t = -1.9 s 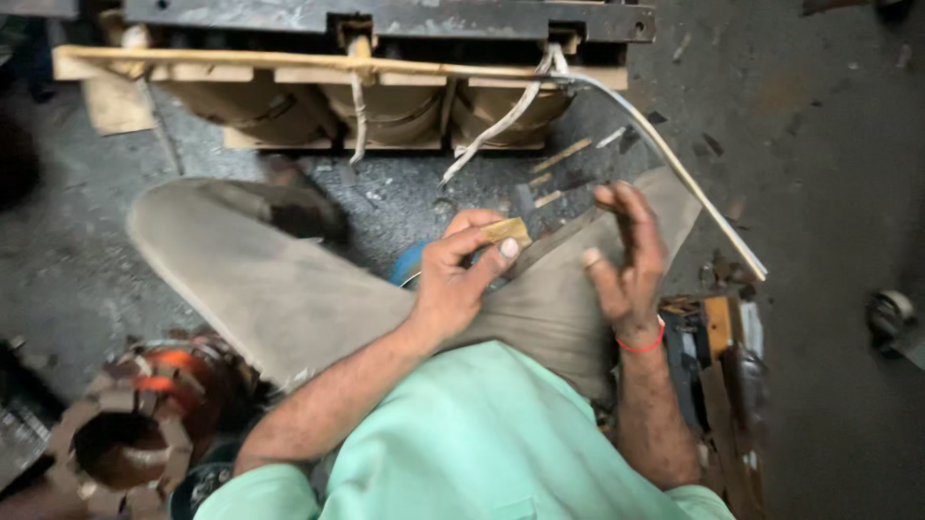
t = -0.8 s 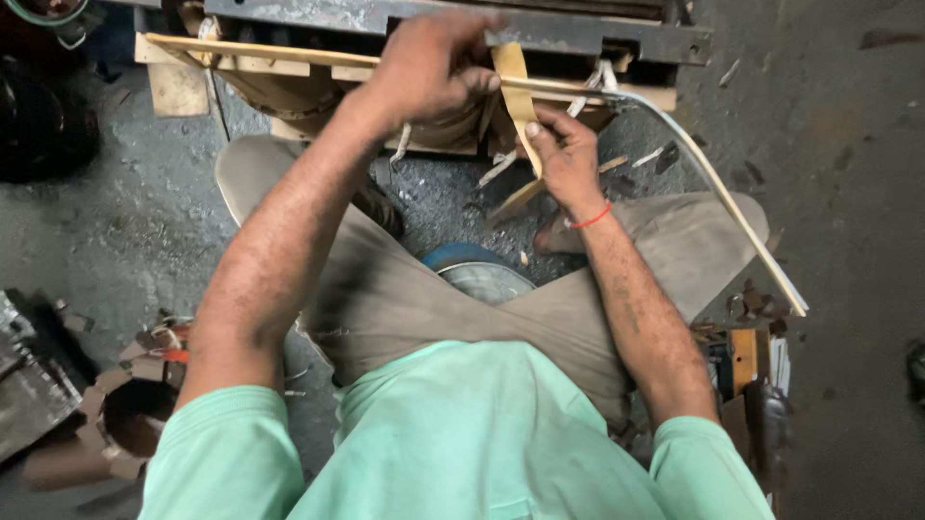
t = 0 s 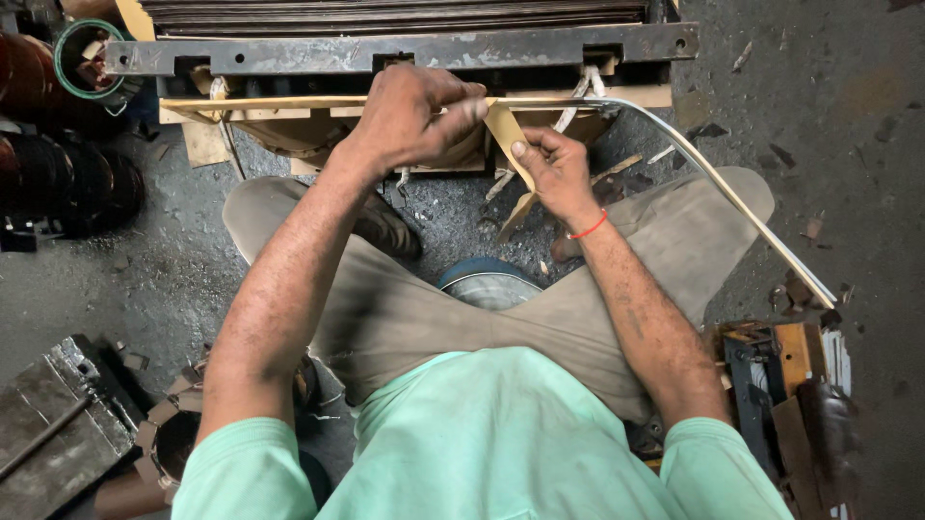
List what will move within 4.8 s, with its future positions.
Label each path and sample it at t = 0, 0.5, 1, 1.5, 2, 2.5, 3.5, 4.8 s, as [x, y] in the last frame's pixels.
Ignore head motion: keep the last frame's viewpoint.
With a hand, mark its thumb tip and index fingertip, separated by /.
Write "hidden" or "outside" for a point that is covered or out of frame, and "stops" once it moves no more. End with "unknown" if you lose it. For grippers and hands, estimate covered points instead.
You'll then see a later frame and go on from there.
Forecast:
tan insulating paper strip: [517, 156] [530, 168] [638, 189] outside [690, 25] [744, 7] [565, 202] outside
left hand: [476, 103]/[471, 96] [479, 110]/[489, 84] [473, 119]/[503, 95] [507, 84]/[500, 83] [508, 87]/[509, 87] [502, 103]/[512, 90] [470, 124]/[517, 89] [517, 89]/[511, 88]
right hand: [516, 148]/[511, 136] [529, 159]/[524, 164] [626, 131]/[610, 158] outside [524, 141]/[536, 36] [521, 140]/[554, 53] [570, 238]/[594, 192] outside

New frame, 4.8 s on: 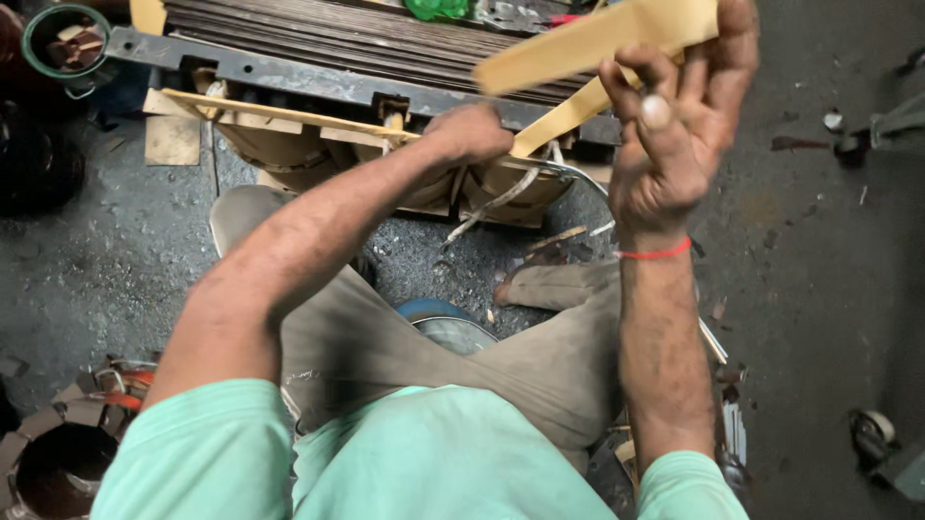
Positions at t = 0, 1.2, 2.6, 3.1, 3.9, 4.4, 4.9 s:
tan insulating paper strip: [622, 43] [534, 199] [589, 46] [512, 188] [548, 243] [587, 414] [543, 367]
left hand: [491, 147]/[485, 146] [524, 149]/[535, 146] [525, 139]/[527, 117] [533, 162]/[540, 166] [515, 173]/[535, 160] [518, 172]/[535, 144] [530, 152]/[521, 153]
right hand: [642, 95]/outside [535, 261]/[588, 210] outside [549, 167]/[592, 107] [554, 299]/[607, 247] [690, 431]/[735, 329] [509, 282]/[547, 223]

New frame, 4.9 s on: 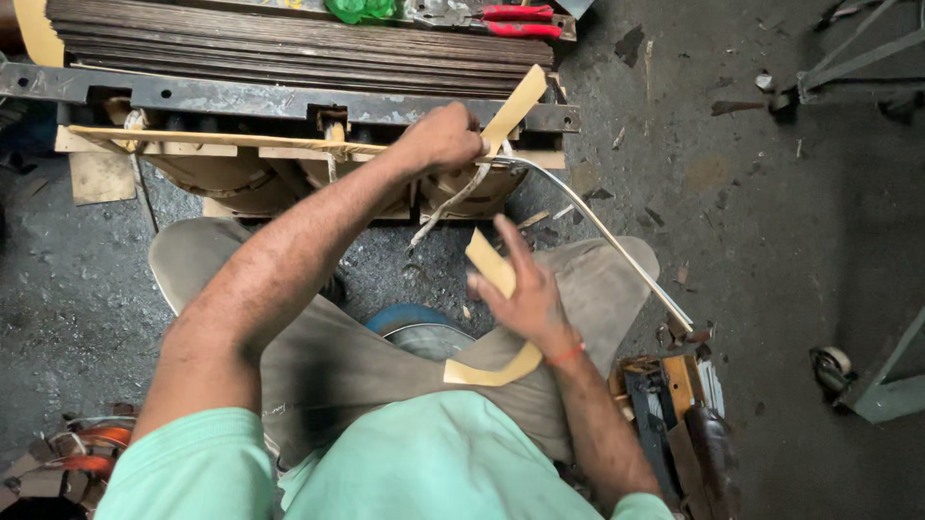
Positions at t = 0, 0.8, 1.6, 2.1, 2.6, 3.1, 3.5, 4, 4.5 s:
tan insulating paper strip: [520, 361] [512, 220] [529, 185] [558, 198] [529, 262] [538, 207] [502, 166] [554, 231] [561, 243]
left hand: [480, 147]/[472, 149] [489, 146]/[490, 146] [462, 181]/[490, 141] [487, 152]/[488, 145] [508, 148]/[472, 119] [501, 155]/[505, 165] [494, 170]/[511, 169] [517, 157]/[504, 150] [516, 153]/[497, 147]
right hand: [476, 281]/[505, 217] [482, 223]/[544, 168] [518, 195]/[531, 163] [553, 200]/[605, 176] [506, 191]/[531, 112] [514, 221]/[559, 169] [506, 182]/[502, 167] [532, 168]/[564, 120] [522, 148]/[516, 140]

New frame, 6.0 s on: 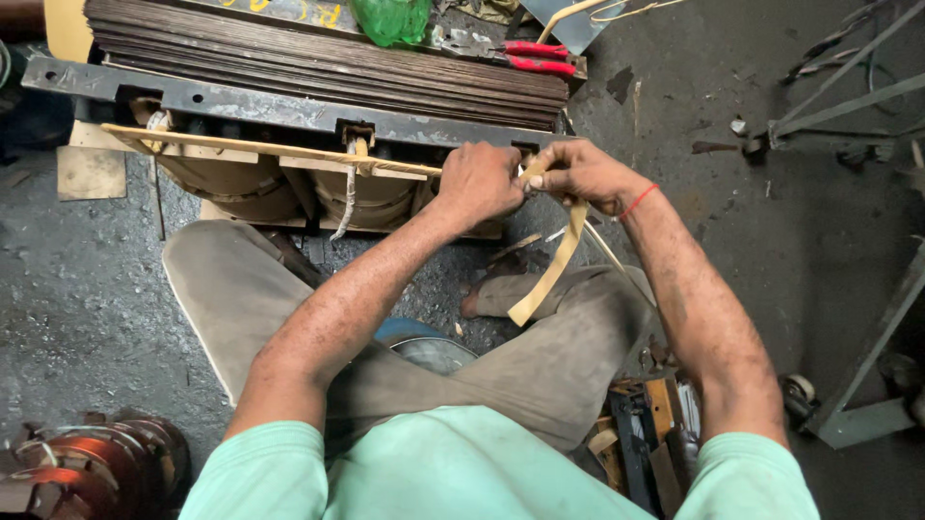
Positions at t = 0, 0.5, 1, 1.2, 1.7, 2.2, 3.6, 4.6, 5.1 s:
tan insulating paper strip: [564, 248] [568, 254] [560, 250] [569, 250] [556, 270] [562, 266] [510, 318] [477, 314] [469, 297]
left hand: [526, 180]/[511, 173] [527, 180]/[514, 169] [525, 183]/[511, 172] [518, 183]/[517, 147] [497, 204]/[507, 178] [493, 207]/[489, 195] [497, 260]/[503, 268] [467, 324]/[487, 311] [473, 281]/[487, 288]
right hand: [536, 186]/[539, 177] [535, 181]/[530, 177] [542, 175]/[532, 169] [531, 171]/[530, 179] [528, 167]/[530, 160] [552, 264]/[569, 240] [502, 330]/[574, 313] unknown

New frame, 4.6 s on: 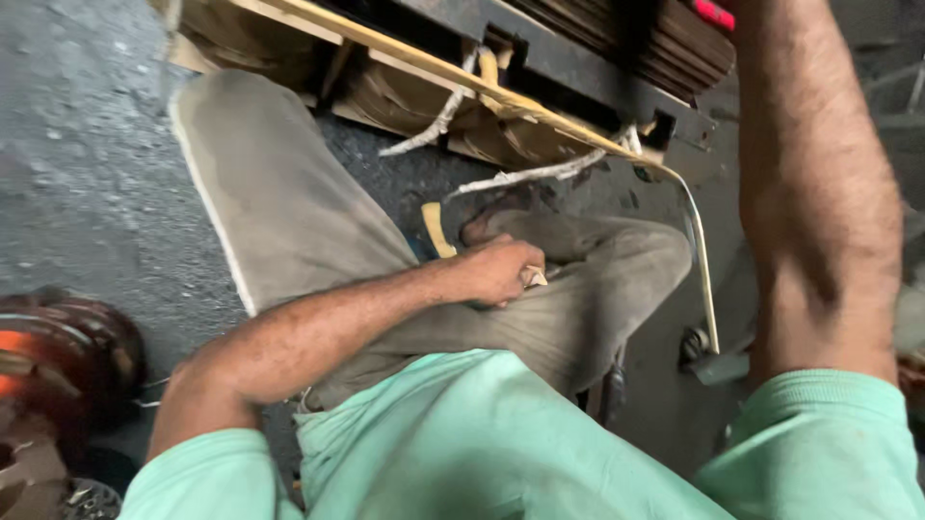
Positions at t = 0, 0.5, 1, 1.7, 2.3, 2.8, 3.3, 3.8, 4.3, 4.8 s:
tan insulating paper strip: [529, 274] [533, 262] [506, 220] [530, 285] [540, 287] [609, 239] [617, 223] [609, 193] [606, 193] [591, 210]
left hand: [517, 283]/[539, 273] [545, 248]/[553, 255] [519, 210]/[530, 200] [531, 289]/[549, 270] [544, 291]/[559, 272] [612, 242]/[621, 218] [616, 155]/[649, 133] [592, 179]/[619, 163] [591, 194]/[617, 174] [603, 173]/[628, 162]

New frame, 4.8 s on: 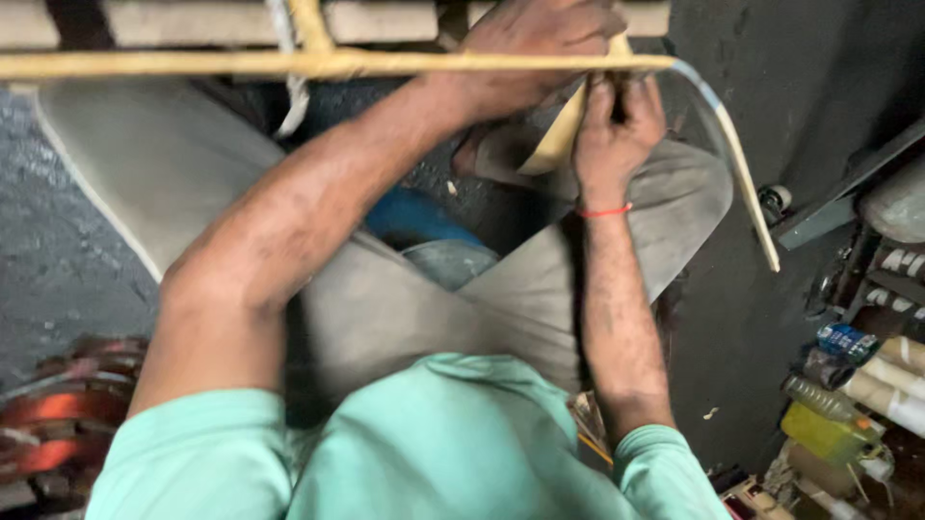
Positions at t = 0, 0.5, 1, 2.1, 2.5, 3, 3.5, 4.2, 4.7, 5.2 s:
tan insulating paper strip: [569, 123] [556, 129] [558, 129] [472, 167] outside outside outside [546, 126] [478, 76] [542, 11]
left hand: [575, 65]/[606, 40] [619, 55]/[652, 16] [618, 70]/[618, 50] [587, 74]/[597, 40] [572, 14]/outside [550, 52]/outside [591, 56]/outside [596, 75]/[617, 48] [613, 57]/[610, 45] [622, 29]/[634, 13]
right hand: [604, 81]/[607, 80] [600, 77]/[603, 76] [605, 84]/[605, 104] [457, 269]/[447, 241] [428, 311]/[443, 260] [586, 117]/[603, 91] [593, 99]/[643, 61] [484, 188]/[526, 141] [502, 228]/[568, 174] [619, 109]/[648, 106]

